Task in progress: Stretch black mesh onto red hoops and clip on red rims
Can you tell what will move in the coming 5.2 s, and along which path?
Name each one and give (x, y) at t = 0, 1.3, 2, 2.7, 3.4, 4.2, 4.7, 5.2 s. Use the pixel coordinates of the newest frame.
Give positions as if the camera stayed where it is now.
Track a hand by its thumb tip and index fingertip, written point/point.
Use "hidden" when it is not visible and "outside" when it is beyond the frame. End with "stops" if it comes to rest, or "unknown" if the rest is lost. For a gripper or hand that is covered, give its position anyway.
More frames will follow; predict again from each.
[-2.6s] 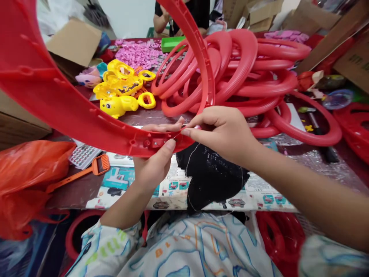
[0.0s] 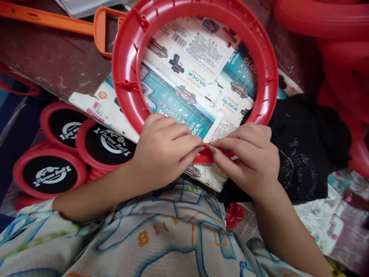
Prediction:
red plastic ring rim: (195, 73) (198, 71) (210, 76) (220, 88) (212, 93) (207, 93) stops
thin wire string: (290, 160) (291, 158) (298, 159) (304, 175) (305, 181) (301, 185) hidden hidden
left hand: (202, 145)/(195, 148) (199, 145)/(201, 144) (191, 155)/(199, 149) (196, 156)/(196, 149) (208, 142)/(196, 147) (201, 141)/(190, 147) (214, 144)/(208, 147) (216, 144)/(208, 150)
right hand: (209, 145)/(211, 145) (214, 144)/(216, 158) (213, 144)/(214, 157) (218, 142)/(216, 149) (223, 144)/(219, 148) (223, 147)/(225, 152) (236, 150)/(228, 153) (238, 146)/(227, 146)

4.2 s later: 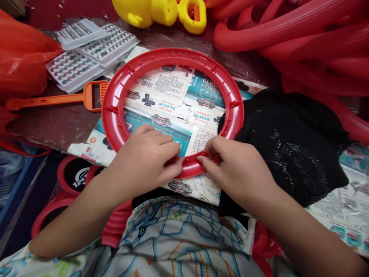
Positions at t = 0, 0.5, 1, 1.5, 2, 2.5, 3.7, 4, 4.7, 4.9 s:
left hand: (179, 154)/(172, 163) (192, 153)/(191, 158) (193, 153)/(191, 161) (195, 153)/(191, 160) (195, 151)/(190, 163) (195, 152)/(193, 165) (195, 150)/(191, 164) (193, 151)/(189, 164) (193, 154)/(190, 164) (199, 157)/(192, 163)
right hand: (206, 154)/(208, 158) (214, 153)/(208, 158) (213, 149)/(205, 152) (214, 148)/(208, 149) (217, 152)/(210, 152) (215, 153)/(210, 152) (216, 154)/(210, 141) (215, 153)/(209, 139) (227, 142)/(216, 133) (226, 143)/(216, 130)

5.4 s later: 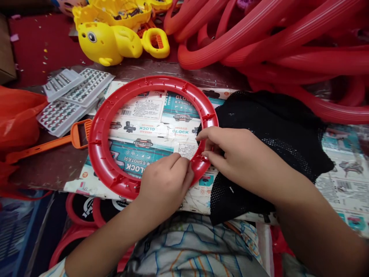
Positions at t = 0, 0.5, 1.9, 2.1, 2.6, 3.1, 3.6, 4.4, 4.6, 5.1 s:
red plastic ring rim: (154, 137) (160, 135) (156, 134) (155, 135) (153, 135) (156, 131) (155, 129) (156, 128) (155, 128) (153, 127)
left hand: (188, 161)/(185, 172) (177, 169)/(172, 179) (180, 166)/(175, 177) (177, 168)/(173, 178) (174, 168)/(168, 180) (168, 174)/(161, 173) (181, 162)/(177, 170) (167, 167)/(162, 173) (172, 168)/(165, 169) (179, 161)/(174, 169)
right hand: (211, 149)/(200, 148) (205, 152)/(192, 151) (208, 142)/(196, 137) (205, 147)/(195, 141) (205, 153)/(198, 149) (196, 160)/(197, 168) (201, 157)/(192, 160) (198, 158)/(193, 160) (195, 158)/(198, 168) (193, 159)/(185, 163)

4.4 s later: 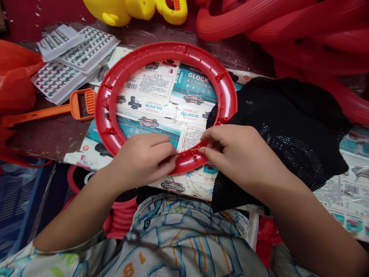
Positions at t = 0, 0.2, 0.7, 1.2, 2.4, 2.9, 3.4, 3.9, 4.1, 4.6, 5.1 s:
red plastic ring rim: (166, 109) (166, 108) (164, 106) (163, 108) (164, 104) (172, 101) (171, 101) (171, 100) (172, 100) (172, 100) (169, 100)
thin wire string: hidden hidden hidden hidden (229, 202) (232, 207) (229, 205) (240, 200) (234, 202) (229, 204) (233, 196)
left hand: (174, 152)/(168, 157) (179, 153)/(171, 153) (188, 146)/(180, 154) (187, 146)/(176, 156) (182, 148)/(177, 156) (181, 154)/(169, 155) (186, 146)/(181, 150) (181, 145)/(176, 151) (173, 148)/(168, 152) (186, 143)/(181, 148) (187, 143)/(180, 150)
right hand: (207, 146)/(202, 147) (204, 146)/(206, 156) (203, 147)/(193, 149) (210, 142)/(207, 133) (201, 142)/(198, 149) (197, 148)/(204, 152) (202, 147)/(200, 153) (209, 144)/(213, 151) (204, 146)/(206, 154) (205, 145)/(207, 154) (208, 136)/(207, 146)

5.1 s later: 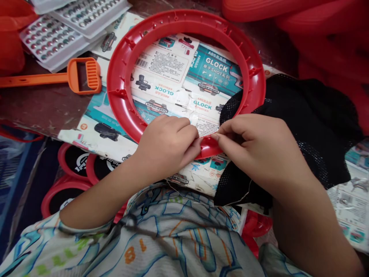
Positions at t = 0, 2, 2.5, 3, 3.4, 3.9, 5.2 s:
red plastic ring rim: (186, 85) (175, 83) (170, 82) (160, 87) (158, 86) (161, 89) (166, 85)
thin wire string: (242, 196) (234, 188) (236, 185) (221, 180) (225, 183) (217, 173) (213, 163)
left hand: (198, 135)/(189, 142) (202, 134)/(189, 145) (200, 134)/(188, 148) (198, 132)/(190, 146) (199, 132)/(189, 147) (194, 132)/(184, 145) (194, 129)/(183, 143)
right hand: (222, 131)/(219, 142) (220, 134)/(214, 148) (215, 135)/(212, 147) (219, 134)/(215, 144) (217, 133)/(215, 140) (216, 139)/(211, 146) (215, 143)/(228, 150)

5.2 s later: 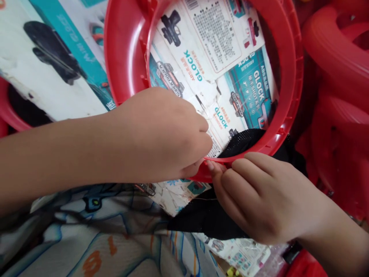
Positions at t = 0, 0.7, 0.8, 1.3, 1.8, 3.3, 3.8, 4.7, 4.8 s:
red plastic ring rim: (204, 65) (202, 60) (201, 62) (200, 60) (195, 55) (195, 61) (197, 65) (202, 65) (205, 64)
thin wire string: (199, 199) (207, 215) (208, 212) (211, 209) (211, 208) (206, 203) (205, 205) (206, 214) (205, 218)
left hand: (200, 144)/(176, 150) (190, 147)/(169, 151) (190, 146)/(168, 151) (192, 144)/(167, 150) (189, 143)/(165, 150) (188, 145)/(165, 149) (190, 138)/(170, 147) (185, 167)/(184, 169) (177, 169)/(187, 172)
right hand: (214, 179)/(217, 184) (214, 160)/(208, 162) (212, 157)/(206, 164) (209, 161)/(224, 178) (208, 161)/(227, 181) (214, 154)/(212, 176) (214, 155)/(209, 171) (219, 167)/(212, 166) (213, 173)/(209, 169)

